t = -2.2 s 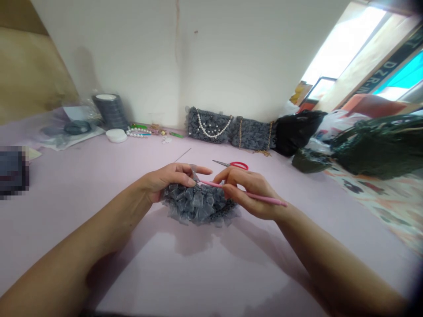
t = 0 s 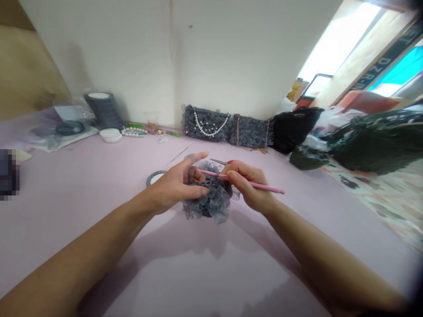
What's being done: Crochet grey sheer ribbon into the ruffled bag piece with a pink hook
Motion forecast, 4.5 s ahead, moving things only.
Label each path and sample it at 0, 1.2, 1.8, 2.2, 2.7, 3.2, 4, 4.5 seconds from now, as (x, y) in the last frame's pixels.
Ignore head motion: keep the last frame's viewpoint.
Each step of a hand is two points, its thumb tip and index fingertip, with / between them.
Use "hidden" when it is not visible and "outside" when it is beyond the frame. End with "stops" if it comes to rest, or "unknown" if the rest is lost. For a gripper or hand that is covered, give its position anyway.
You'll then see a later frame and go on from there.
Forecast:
pink crochet hook: (241, 181) (249, 185) (228, 199) (240, 195) (238, 192) (240, 188) (229, 197) (231, 199)
grey ruffled ribbon crochet piece: (208, 197) (205, 189) (204, 191) (199, 195) (207, 205) (207, 200) (200, 201) (192, 197)
left hand: (211, 191)/(207, 154) (206, 183)/(193, 142) (211, 179)/(205, 159) (202, 185)/(202, 159) (206, 193)/(215, 169) (201, 167)/(202, 153) (213, 184)/(207, 156) (201, 181)/(204, 161)
right hand: (226, 171)/(230, 187) (230, 175)/(224, 187) (213, 185)/(217, 193) (221, 190)/(220, 196) (222, 179)/(225, 192) (218, 177)/(230, 191) (217, 190)/(220, 197) (216, 191)/(217, 197)

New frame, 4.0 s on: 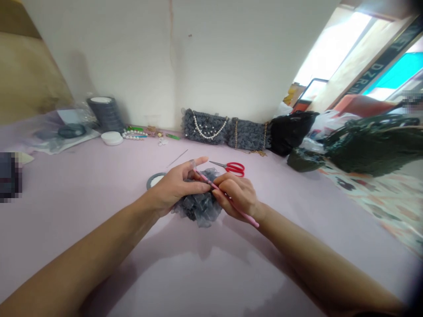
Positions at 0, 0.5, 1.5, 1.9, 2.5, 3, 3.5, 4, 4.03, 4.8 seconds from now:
pink crochet hook: (227, 197) (229, 200) (234, 197) (232, 189) (240, 193) (240, 181) (237, 179) (243, 183) (244, 184) (243, 205)
grey ruffled ribbon crochet piece: (200, 202) (192, 198) (194, 206) (201, 214) (211, 196) (205, 190) (205, 194) (201, 191) (201, 191) (201, 172)
left hand: (212, 185)/(206, 159) (200, 182)/(203, 163) (193, 183)/(206, 169) (202, 191)/(212, 176) (216, 185)/(210, 165) (199, 165)/(204, 159) (209, 174)/(211, 157) (204, 183)/(208, 158) (204, 183)/(207, 158) (199, 180)/(210, 156)
right hand: (215, 191)/(219, 198) (215, 191)/(216, 198) (217, 190)/(220, 198) (218, 181)/(226, 198) (215, 179)/(226, 194) (225, 168)/(221, 180) (226, 167)/(223, 182) (225, 173)/(218, 183) (225, 174)/(217, 184) (223, 187)/(219, 198)

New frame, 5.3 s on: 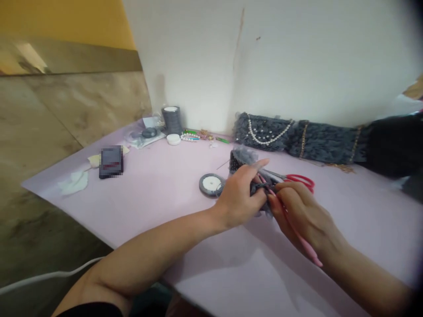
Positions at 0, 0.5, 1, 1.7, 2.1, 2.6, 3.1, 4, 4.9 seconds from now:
pink crochet hook: (291, 222) (308, 214) (312, 211) (309, 202) (290, 206) (309, 216) (312, 217) (310, 203) (322, 199)
grey ruffled ribbon crochet piece: (254, 180) (264, 205) (253, 195) (261, 199) (265, 206) (262, 216) (250, 209) (269, 215) (266, 202)
left hand: (265, 191)/(270, 162) (270, 192)/(273, 174) (256, 186)/(266, 174) (261, 177)/(263, 176) (278, 187)/(260, 157) (284, 196)/(276, 161) (268, 189)/(268, 165) (285, 202)/(284, 182) (268, 177)/(269, 159)
right hand: (273, 199)/(274, 205) (283, 200)/(283, 205) (288, 197)/(270, 191) (288, 186)/(286, 199) (278, 193)/(285, 205) (287, 204)/(292, 210) (288, 204)/(292, 212) (288, 188)/(291, 201) (296, 179)/(294, 196)

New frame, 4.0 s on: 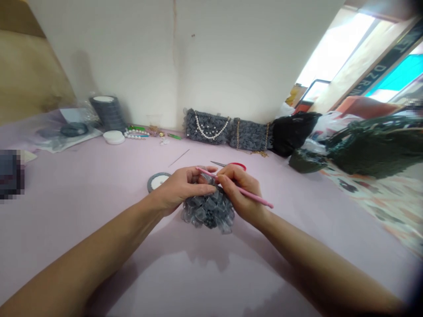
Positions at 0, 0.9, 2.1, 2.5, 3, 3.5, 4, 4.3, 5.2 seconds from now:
pink crochet hook: (235, 187) (242, 181) (246, 189) (224, 200) (233, 193) (242, 189) (235, 186) (225, 195) (233, 196)
grey ruffled ribbon crochet piece: (208, 205) (206, 193) (199, 179) (199, 181) (201, 196) (196, 194) (202, 193) (206, 197) (197, 202)
left hand: (219, 190)/(219, 172) (205, 170)/(207, 153) (202, 181)/(201, 147) (209, 181)/(201, 150) (206, 186)/(209, 162) (201, 184)/(210, 166) (203, 172)/(206, 169) (213, 180)/(209, 160) (208, 181)/(211, 165)
right hand: (219, 177)/(223, 188) (225, 168)/(225, 183) (228, 177)/(214, 182) (211, 186)/(212, 192) (219, 189)/(214, 191) (222, 179)/(208, 182) (218, 174)/(224, 188) (213, 183)/(221, 192) (219, 188)/(224, 196)

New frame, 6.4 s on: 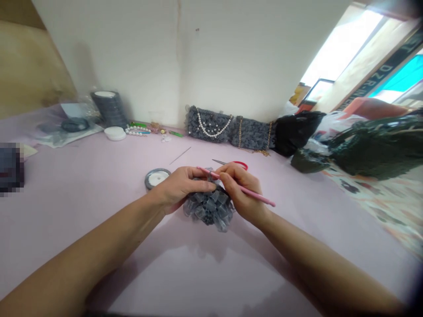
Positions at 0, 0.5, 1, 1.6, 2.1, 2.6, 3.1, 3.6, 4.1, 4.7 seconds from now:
pink crochet hook: (237, 187) (245, 179) (245, 179) (239, 181) (249, 183) (246, 198) (226, 201) (239, 197) (247, 189) (239, 186)
grey ruffled ribbon crochet piece: (209, 206) (213, 191) (212, 191) (210, 195) (207, 192) (202, 172) (203, 185) (201, 193) (198, 196) (204, 193)
left hand: (220, 187)/(221, 180) (216, 179)/(217, 181) (213, 169)/(211, 152) (218, 186)/(210, 156) (213, 183)/(206, 152) (203, 179)/(208, 149) (211, 177)/(201, 152) (206, 184)/(209, 160) (203, 187)/(213, 170) (205, 167)/(204, 154)
right hand: (222, 173)/(221, 185) (226, 165)/(235, 185) (232, 164)/(231, 182) (229, 168)/(228, 185) (230, 174)/(223, 187) (228, 182)/(221, 192) (214, 184)/(215, 190) (222, 189)/(214, 189) (225, 180)/(213, 187) (221, 173)/(230, 189)

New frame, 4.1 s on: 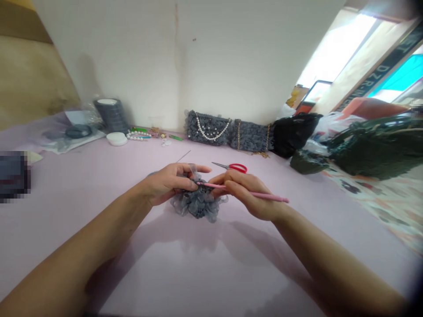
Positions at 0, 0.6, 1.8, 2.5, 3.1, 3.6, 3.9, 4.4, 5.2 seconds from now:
pink crochet hook: (243, 191) (236, 188) (235, 198) (234, 203) (238, 187) (241, 193) (239, 192) (238, 190) (241, 187)
grey ruffled ribbon crochet piece: (197, 198) (203, 195) (187, 206) (186, 210) (214, 208) (208, 198) stops
left hand: (201, 190)/(211, 173) (203, 170)/(202, 157) (198, 184)/(207, 164) (194, 185)/(208, 167) (221, 189)/(219, 175) (214, 189)/(213, 174) (195, 177)/(206, 173) (208, 179)/(211, 153) (209, 174)/(207, 158)
right hand: (222, 182)/(211, 189) (218, 176)/(227, 192) (220, 192)/(219, 197) (219, 196)/(218, 202) (221, 177)/(224, 189) (219, 183)/(219, 191) (216, 184)/(220, 195) (221, 178)/(219, 191) (224, 175)/(223, 191)

